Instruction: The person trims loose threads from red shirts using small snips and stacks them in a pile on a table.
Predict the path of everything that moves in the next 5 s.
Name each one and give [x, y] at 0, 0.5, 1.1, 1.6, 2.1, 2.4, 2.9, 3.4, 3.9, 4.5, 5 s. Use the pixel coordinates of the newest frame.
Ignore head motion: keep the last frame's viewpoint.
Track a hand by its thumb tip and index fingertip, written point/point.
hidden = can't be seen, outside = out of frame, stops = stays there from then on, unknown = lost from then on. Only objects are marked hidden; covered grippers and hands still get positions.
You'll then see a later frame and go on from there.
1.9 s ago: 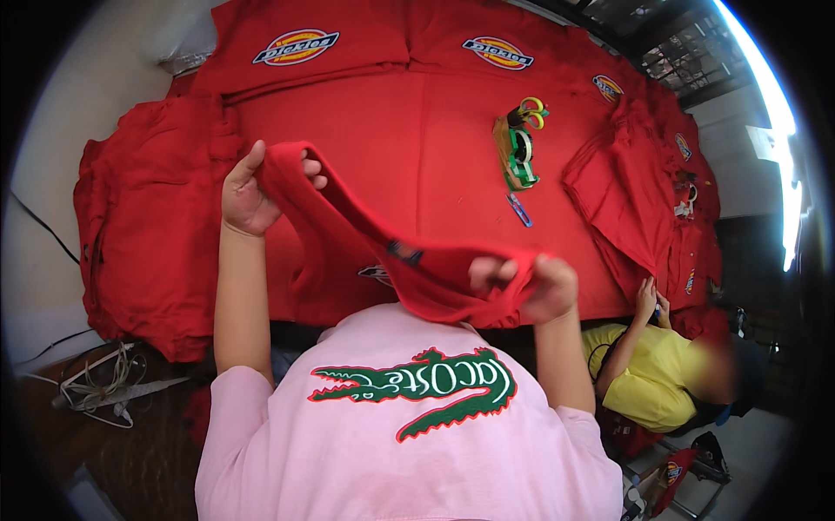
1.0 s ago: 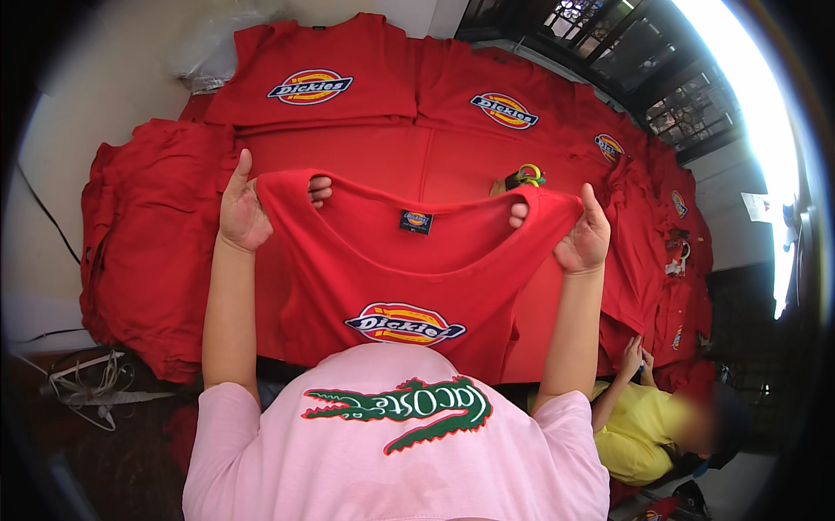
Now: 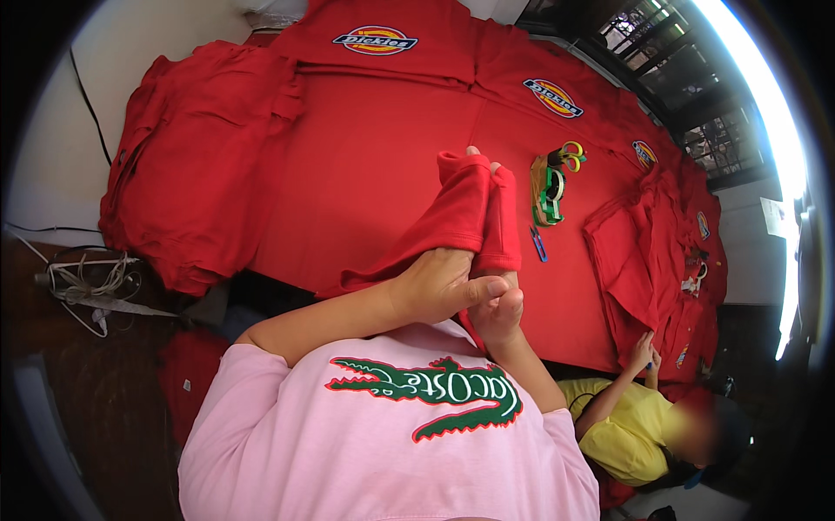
red Dickies tank top: [446, 234] [437, 256] [458, 290] [482, 317] [467, 308] [443, 288] [450, 298] [440, 290] [436, 290] [420, 284] [410, 287]
bundle of red shirts: hidden hidden hidden outside outside outside outside outside outside outside [610, 481]
left hand: [506, 301]/[494, 213] [397, 244]/[391, 247] [463, 271]/[463, 266] [455, 264]/[465, 262] [473, 246]/[479, 248] [492, 221]/[491, 232] [471, 257]/[467, 253] [469, 253]/[460, 237] [457, 260]/[446, 246] [444, 254]/[430, 245] [429, 256]/[411, 242]
right hand: [547, 300]/[471, 253] [518, 247]/[506, 234] [478, 277]/[473, 269] [472, 287]/[472, 303] [482, 306]/[492, 308] [498, 494]/[507, 497] outside outside outside outside [613, 478]/[621, 486]

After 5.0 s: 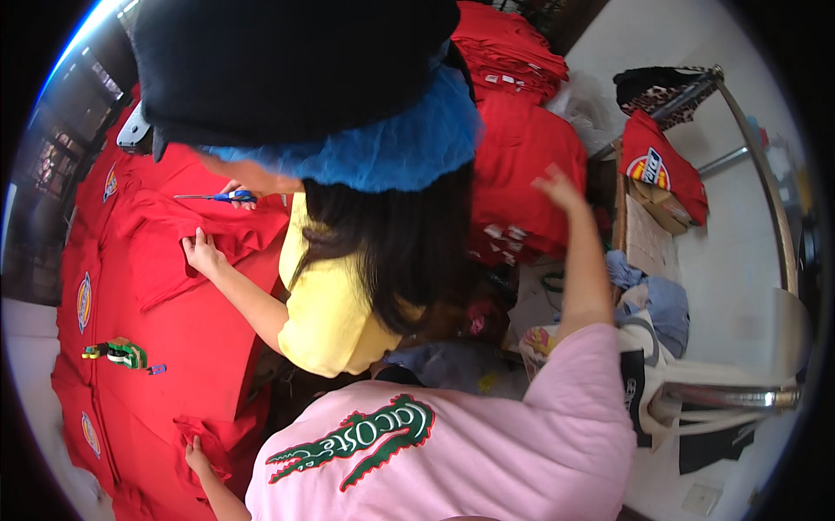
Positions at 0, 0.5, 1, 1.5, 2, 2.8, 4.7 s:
red Dickies tank top: [222, 449] [211, 458] [170, 488] [171, 495] [170, 498] [178, 500] outside
left hand: [191, 443]/[190, 446] [162, 451]/[164, 443] [148, 484]/[148, 481] [155, 492]/[159, 488] [157, 498]/[163, 495] [158, 492]/[169, 494] unknown
right hand: [526, 182]/[551, 162] [595, 235]/[584, 201] [166, 456]/[169, 456] [146, 474]/[148, 475] [145, 470]/[147, 468] [167, 487]/[167, 481] [188, 405]/[159, 395]

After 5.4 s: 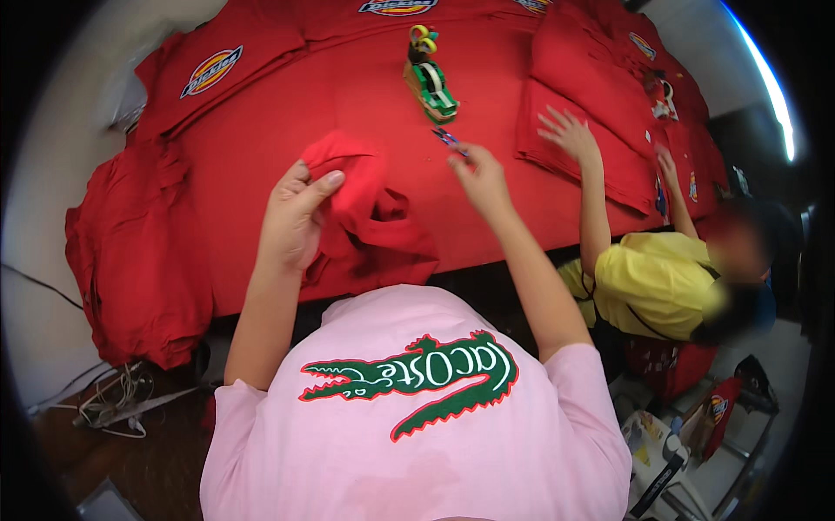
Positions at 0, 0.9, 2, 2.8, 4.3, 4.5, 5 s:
red Dickies tank top: [363, 228] [365, 194] [369, 185] [373, 184] [359, 192] [367, 195] [370, 194]
small piece of white tape: hidden hidden hidden [479, 117] hidden [380, 170] [363, 157]
left hand: [336, 174]/[339, 151] [367, 171]/[375, 154] [372, 164]/[379, 145] [377, 161]/[383, 142] [381, 173]/[394, 149] [373, 176]/[387, 150] [355, 159]/[367, 139]
right hand: [450, 160]/[452, 148] [471, 100]/[471, 103] [474, 103]/[480, 106] [477, 118]/[483, 106] [387, 158]/[385, 141] [399, 161]/[403, 140] [395, 221]/[399, 204]

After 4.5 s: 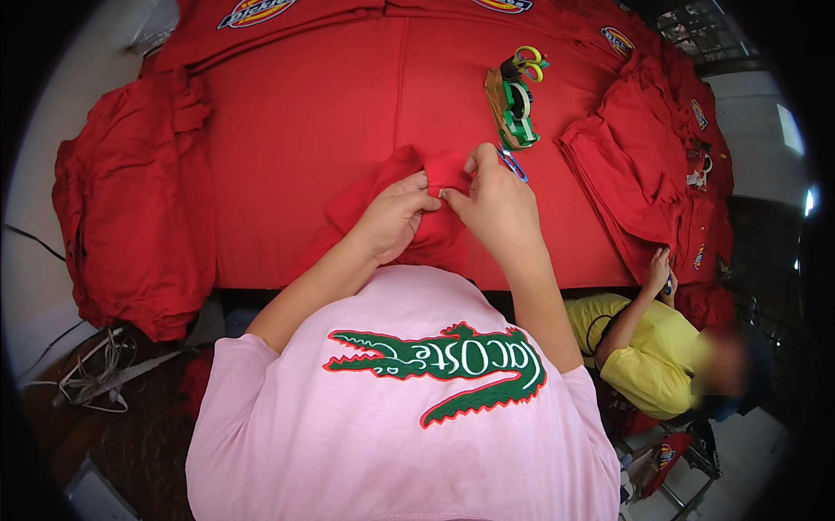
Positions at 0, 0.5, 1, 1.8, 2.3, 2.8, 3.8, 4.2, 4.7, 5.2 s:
red Dickies tank top: [424, 219] [427, 212] [261, 313] [380, 204] [376, 210] [368, 214] [359, 193] [369, 240] [381, 223] [353, 311]
small piece of white tape: [444, 194] [434, 179] [432, 150] [430, 116] [429, 117] [428, 122] hidden hidden hidden hidden
left hand: [437, 202]/[458, 174] [427, 181]/[443, 158] [126, 416]/[122, 385] [289, 246]/[269, 225] [257, 268]/[254, 266] [263, 297]/[254, 284] [117, 370]/[101, 350] [76, 330]/[70, 303] [384, 368]/[379, 353] [334, 430]/[340, 408]
right hand: [467, 190]/[480, 170] [440, 247]/[446, 227] [455, 330]/[459, 313] [490, 236]/[493, 226] [488, 256]/[506, 252] [481, 287]/[490, 288] [743, 247]/[742, 230] [697, 142]/[690, 139] [400, 376]/[385, 376] [365, 329]/[326, 320]

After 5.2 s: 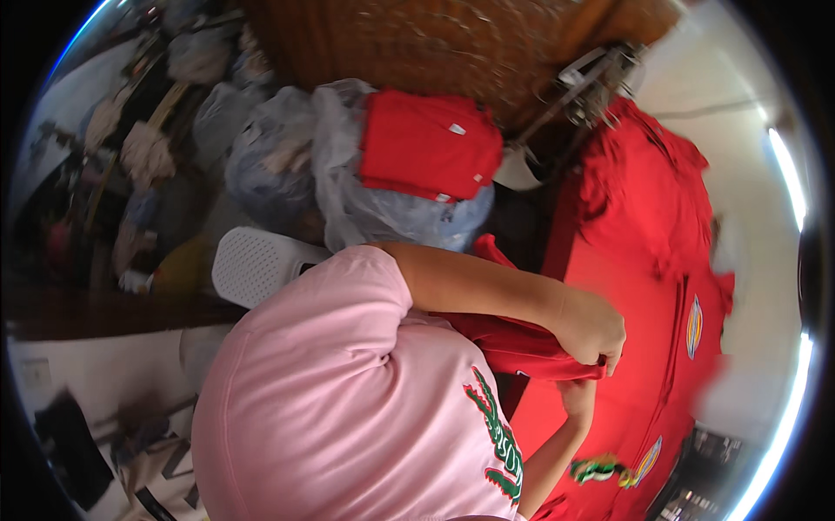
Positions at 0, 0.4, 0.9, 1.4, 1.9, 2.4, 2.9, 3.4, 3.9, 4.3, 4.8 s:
red Dickies tank top: [515, 336] [569, 247] [431, 141] stops
small blue thread snips: [565, 468] [565, 468] [565, 468] [565, 468] [565, 468] [562, 469] [562, 466] [566, 476] [593, 461] stops
stack of folded red shirts: [646, 189] [646, 189] [646, 189] [646, 189] [646, 189] [646, 189] [646, 189] [639, 190] [659, 204] [587, 330] [560, 344]
left hand: [592, 355]/[607, 369] [506, 193]/[530, 175] [354, 178]/[353, 171] [436, 167]/[449, 139] [429, 165]/[438, 138] [511, 277]/[529, 263] [629, 251]/[652, 232] [637, 229]/[651, 220] [686, 197]/[694, 200] [657, 294]/[655, 310] [636, 349]/[644, 355]
right hand: [562, 369]/[579, 345] [616, 205]/[615, 186] [361, 183]/[354, 179] [475, 382]/[485, 381] [480, 441]/[475, 443] [553, 464]/[563, 470] [553, 468]/[560, 472] [563, 473]/[560, 479] [633, 385]/[648, 406] [649, 420]/[670, 407] [565, 449]/[581, 446]

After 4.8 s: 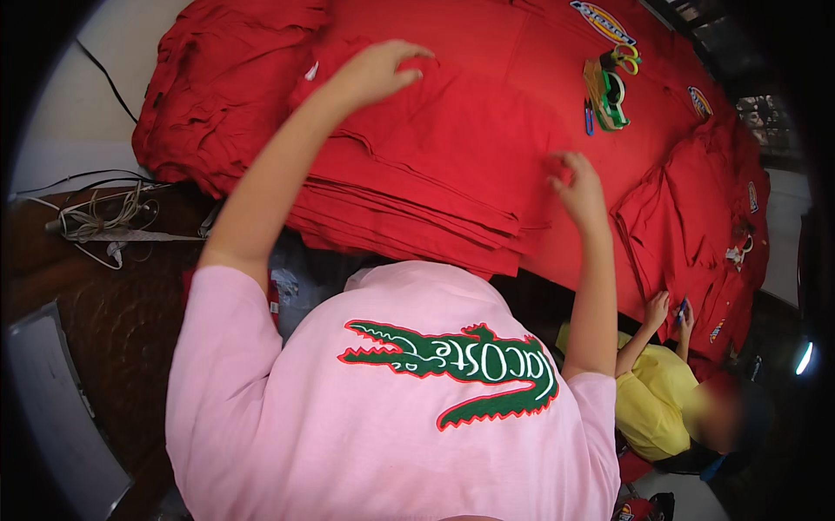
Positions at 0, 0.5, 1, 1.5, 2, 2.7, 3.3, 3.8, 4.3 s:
stack of folded red shirts: [424, 163] [424, 163] [424, 163] [424, 163] [424, 163] [424, 163] [424, 163] [419, 156] [412, 148]
left hand: [410, 76]/[423, 55] [274, 177]/[261, 169] [376, 203]/[387, 174] [389, 185]/[387, 160] [297, 116]/[287, 109] [471, 219]/[495, 179] [484, 249]/[489, 200] [442, 142]/[442, 141] [450, 195]/[428, 139]
right hand: [558, 181]/[559, 156] [556, 240]/[560, 221] [519, 197]/[520, 193] [521, 199]/[530, 186] [527, 199]/[539, 199] [558, 199]/[556, 204] [525, 220]/[518, 233] [528, 206]/[531, 196] [499, 130]/[507, 127]

